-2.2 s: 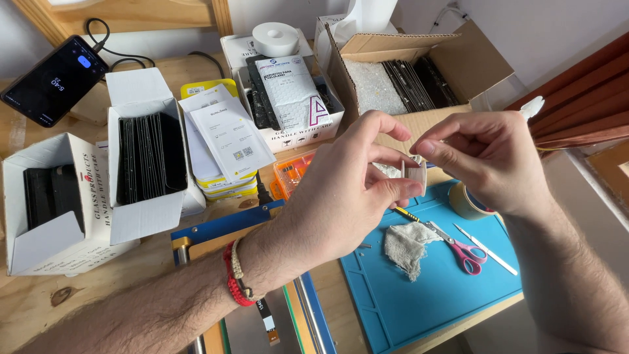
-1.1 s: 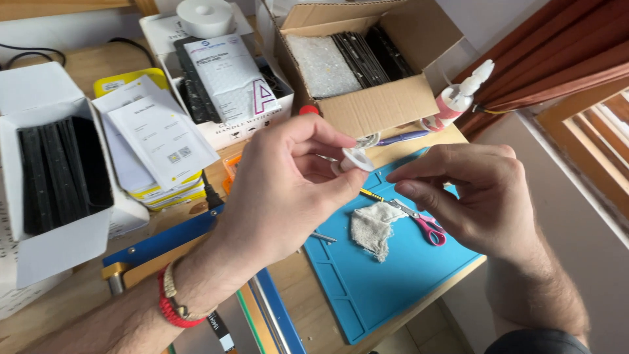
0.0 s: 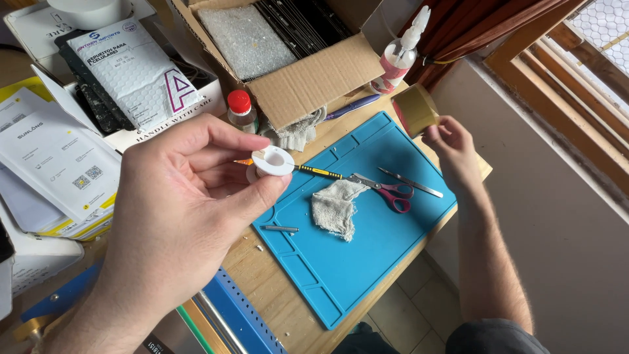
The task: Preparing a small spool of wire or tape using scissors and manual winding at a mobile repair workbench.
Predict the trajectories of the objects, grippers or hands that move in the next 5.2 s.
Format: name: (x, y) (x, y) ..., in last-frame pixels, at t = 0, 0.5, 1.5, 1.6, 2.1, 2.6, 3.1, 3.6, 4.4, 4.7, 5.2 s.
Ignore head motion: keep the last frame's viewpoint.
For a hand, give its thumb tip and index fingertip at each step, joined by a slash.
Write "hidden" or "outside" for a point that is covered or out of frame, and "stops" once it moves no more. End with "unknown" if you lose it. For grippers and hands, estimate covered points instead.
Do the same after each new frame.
small white plastic spool: (272, 161) (249, 163) (288, 187) (281, 181) (261, 161) (262, 170) (269, 168) (274, 183) stops
brown packing tape roll: (415, 110) (396, 177) (325, 118) (304, 119) (269, 94) (276, 130) (255, 114) (259, 127) (250, 122) (254, 121) (254, 126)
left hand: (287, 174)/(273, 153) (268, 171)/(247, 160) (285, 199)/(283, 70) (282, 193)/(264, 50) (265, 167)/(227, 50) (256, 170)/(263, 50) (265, 176)/(278, 119) (272, 190)/(283, 134) (264, 190)/(287, 131) (260, 190)/(289, 134) (271, 193)/(282, 138)
right hand: (428, 128)/(423, 127) (428, 147)/(414, 158) (364, 120)/(363, 111) (350, 104)/(355, 96) (299, 145)/(295, 41) (317, 134)/(326, 123) (300, 130)/(307, 125) (334, 119)/(326, 136) (300, 151)/(293, 134) (306, 150)/(299, 134) (313, 144)/(296, 134)

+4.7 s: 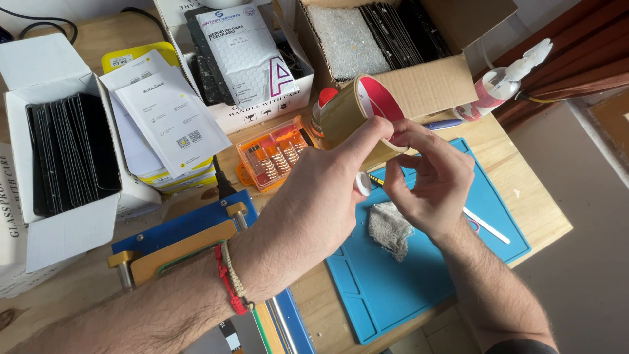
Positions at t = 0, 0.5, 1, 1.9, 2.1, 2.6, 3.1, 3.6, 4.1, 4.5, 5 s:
small white plastic spool: (363, 184) (358, 184) (357, 184) (355, 188) (360, 188) (358, 188) (361, 187) (366, 188) (366, 186) (377, 167) (392, 181)
brown packing tape roll: (363, 122) (358, 127) (355, 126) (354, 135) (357, 134) (355, 134) (358, 135) (361, 136) (364, 134) (370, 110) (382, 112)
left hand: (347, 189)/(396, 142) (355, 195)/(384, 144) (359, 195)/(377, 144) (356, 203)/(374, 142) (360, 200)/(377, 142) (358, 202)/(374, 148) (362, 201)/(375, 146) (368, 200)/(378, 145) (369, 197)/(380, 140) (384, 179)/(383, 122) (383, 197)/(415, 142)
right hand: (396, 161)/(394, 143) (402, 156)/(390, 143) (397, 156)/(388, 142) (397, 161)/(384, 142) (383, 167)/(387, 142) (378, 169)/(386, 140) (382, 165)/(387, 140) (391, 163)/(390, 144) (397, 158)/(392, 140) (398, 148)/(409, 134) (420, 144)/(419, 145)

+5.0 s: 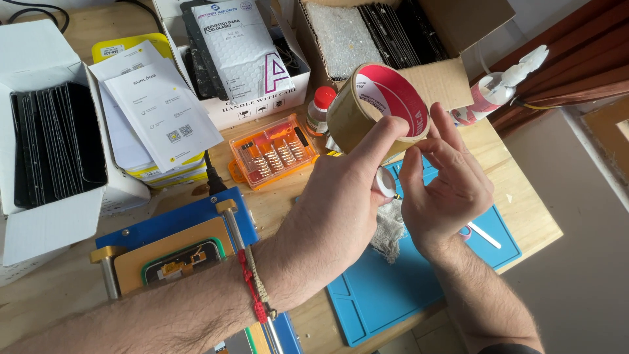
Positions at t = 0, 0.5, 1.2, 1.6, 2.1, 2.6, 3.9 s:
small white plastic spool: (385, 182) (374, 181) (389, 194) (371, 181) (349, 176) (350, 176) (283, 142)
brown packing tape roll: (377, 111) (362, 122) (375, 125) (360, 121) (359, 116) (396, 105) (408, 99)
white Sunlong leaflet with QR codes: (163, 115) (163, 115) (163, 115) (163, 115) (163, 115) (163, 115) (141, 112)
left hand: (377, 197)/(410, 143) (381, 199)/(384, 138) (389, 210)/(397, 150) (378, 196)/(365, 144) (351, 192)/(350, 138) (345, 193)/(380, 110) (270, 140)/(292, 141)
right hand: (415, 145)/(414, 146) (421, 128)/(411, 134) (418, 143)/(415, 139) (420, 120)/(412, 124) (431, 113)/(422, 102) (418, 127)/(419, 118) (410, 127)/(422, 111)

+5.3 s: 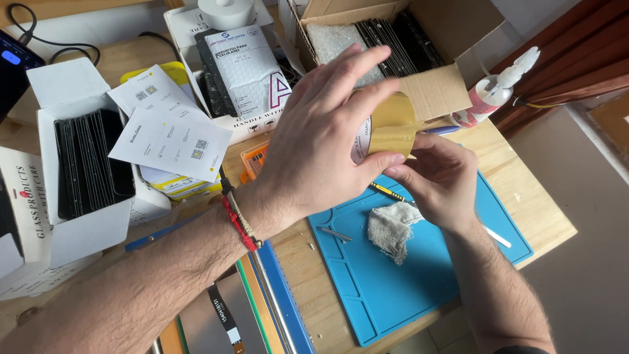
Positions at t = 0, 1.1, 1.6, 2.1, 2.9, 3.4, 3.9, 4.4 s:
brown packing tape roll: (383, 128) (368, 176) (381, 182) (370, 234) (393, 253) (329, 341) (387, 278) (447, 243)
pink-handled scissors: hidden (442, 222) (445, 224) (481, 231) (459, 238) (444, 233) (451, 196) (430, 167)
small piece of brown tape: hidden hidden hidden hidden hidden (425, 196) (359, 154) (338, 169)
left hand: (404, 160)/(395, 88) (381, 124)/(374, 133) (358, 131)/(388, 136) (383, 174)/(404, 181) (384, 184)/(427, 194) (394, 176)/(422, 182) (330, 132)/(346, 148) (325, 153)/(325, 164)
right hand: (391, 173)/(395, 144) (469, 240)/(457, 224) (450, 247)/(456, 222) (480, 248)/(475, 227) (478, 238)/(438, 202) (475, 238)/(444, 215) (474, 211)/(473, 200) (491, 259)/(472, 226)

